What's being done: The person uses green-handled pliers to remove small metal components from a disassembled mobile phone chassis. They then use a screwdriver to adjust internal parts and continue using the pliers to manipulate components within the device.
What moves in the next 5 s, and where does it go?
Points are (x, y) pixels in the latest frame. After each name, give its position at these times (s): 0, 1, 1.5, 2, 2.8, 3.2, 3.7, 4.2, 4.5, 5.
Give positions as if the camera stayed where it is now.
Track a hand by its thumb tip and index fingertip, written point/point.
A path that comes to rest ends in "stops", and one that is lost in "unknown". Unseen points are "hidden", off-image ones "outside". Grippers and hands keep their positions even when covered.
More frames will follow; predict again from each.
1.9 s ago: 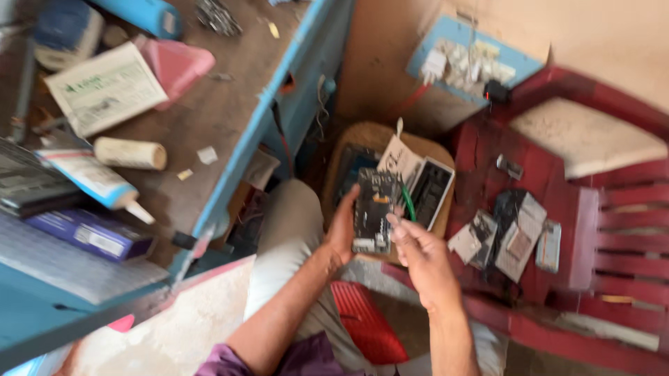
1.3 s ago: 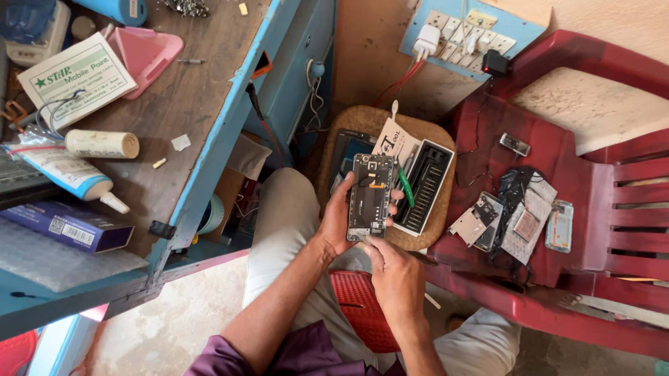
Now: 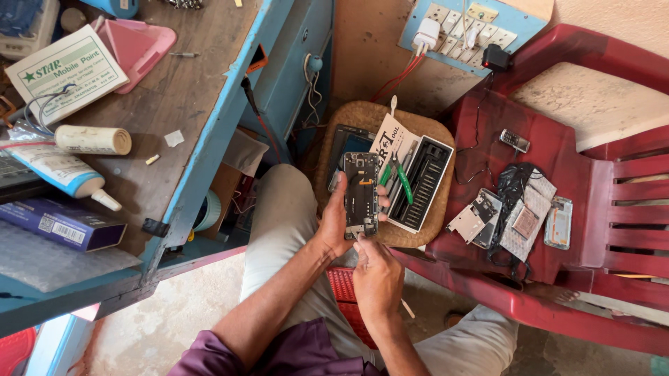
disassembled phone chassis: (361, 195) (355, 191) (349, 186) (350, 187) (347, 187) (339, 185) (338, 185) (341, 182) (340, 183) (346, 182)
thin silver screwdriver: (385, 276) (384, 279) (377, 268) (384, 273) (387, 266) (373, 270) (362, 255) (398, 172) (409, 158) (409, 158)
left hand: (339, 173)/(379, 184) (332, 174)/(375, 185) (323, 169)/(370, 179) (323, 171)/(371, 179) (322, 170)/(367, 181) (312, 168)/(358, 176) (310, 166)/(357, 172) (313, 162)/(361, 168) (313, 163)/(354, 162) (318, 160)/(362, 160)
right hand: (361, 246)/(359, 236) (357, 242)/(358, 235) (363, 250)/(362, 240) (357, 242)/(361, 234) (357, 238)/(356, 234) (352, 240)/(350, 234) (349, 237)/(349, 231) (384, 167)/(382, 163) (387, 163)/(379, 164) (415, 185)/(416, 170)

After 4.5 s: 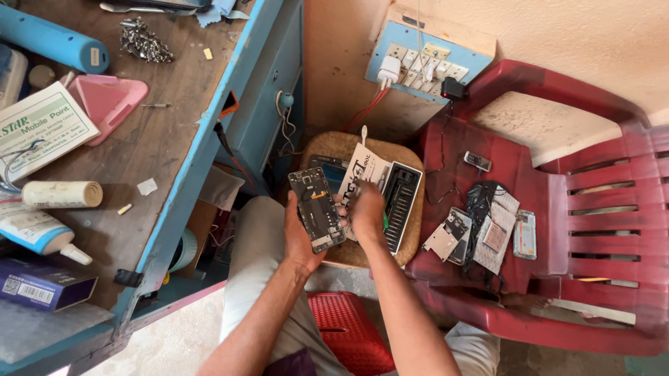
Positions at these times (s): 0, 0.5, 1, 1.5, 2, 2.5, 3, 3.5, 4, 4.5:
disassembled phone chassis: (317, 209) (322, 208) (337, 215) (344, 220) (350, 228) (351, 228) (350, 227) (349, 225) stops
green-handled pliers: (385, 219) (379, 197) (373, 299) (335, 302) (340, 299) stops
left hand: (289, 193)/(329, 188) (293, 189)/(335, 186) (314, 190)/(355, 189) (328, 196)/(371, 202) (336, 206)/(375, 204) (337, 208)/(375, 205) (335, 204)/(372, 203) (334, 203)/(372, 202) (328, 202)/(369, 203) (327, 203)/(367, 200)
right hand: (361, 185)/(354, 187) (390, 204)/(390, 189) (382, 277)/(369, 269) (348, 293)/(324, 277) (348, 278)/(324, 279) stops

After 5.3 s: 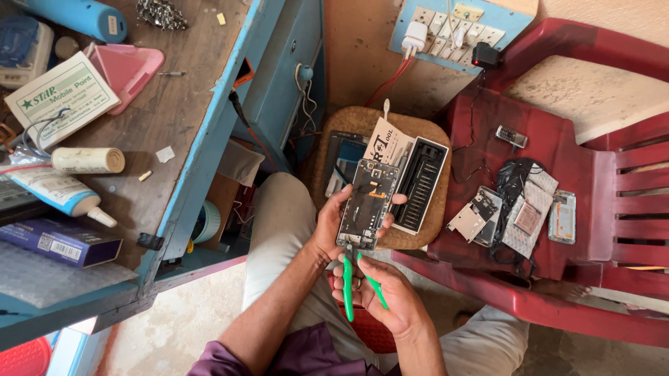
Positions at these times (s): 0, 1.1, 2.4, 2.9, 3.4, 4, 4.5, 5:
disassembled phone chassis: (368, 205) (369, 205) (372, 207) (374, 207) (375, 209) (377, 210) (379, 212) (380, 214)
left hand: (350, 182)/(399, 196) (353, 183)/(398, 196) (356, 185)/(397, 191) (357, 186)/(398, 189) (359, 188)/(399, 189) (363, 188)/(402, 191) (366, 191)/(401, 198) (369, 192)/(406, 196)

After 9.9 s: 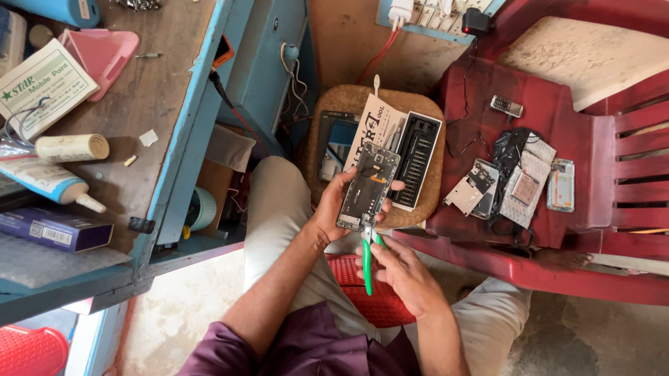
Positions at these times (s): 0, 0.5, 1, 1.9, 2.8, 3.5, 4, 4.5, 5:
disassembled phone chassis: (368, 188) (373, 192) (384, 201) (388, 209) (387, 209) (388, 210) (390, 217) stops
green-handled pliers: (371, 256) (382, 285) (379, 273) (372, 266) stops
left hand: (354, 167)/(392, 171) (360, 169)/(398, 172) (369, 182)/(401, 194) (376, 190)/(405, 203) (377, 189)/(405, 203) (378, 190)/(405, 204) (383, 197)/(407, 211) stops
right hand: (377, 248)/(364, 240) (412, 280)/(372, 260) (399, 264)/(360, 257) (381, 251)/(352, 255) (381, 253)/(354, 255) stops

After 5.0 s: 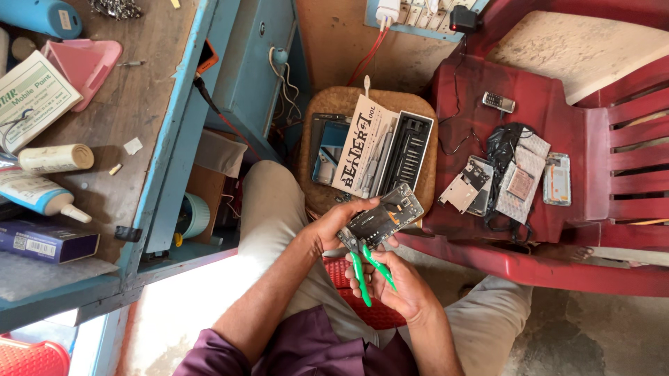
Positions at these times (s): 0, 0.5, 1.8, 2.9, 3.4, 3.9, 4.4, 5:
disassembled phone chassis: (380, 218) (378, 218) (357, 189) (353, 186) (363, 191) (376, 205) (376, 208) (378, 210)
green-handled pliers: (367, 268) (365, 268) (366, 250) (366, 254) (355, 268) (366, 269) stops
left hand: (374, 199)/(396, 215) (372, 199)/(393, 214) (335, 170)/(385, 181) (330, 168)/(381, 179) (335, 171)/(388, 183) (355, 180)/(398, 198) (360, 184)/(399, 200) (363, 185)/(401, 201)
right hand: (375, 253)/(352, 258) (372, 252)/(350, 258) (359, 259)/(377, 230) (360, 256)/(365, 241) (367, 248)/(338, 256) (375, 252)/(354, 261) stops

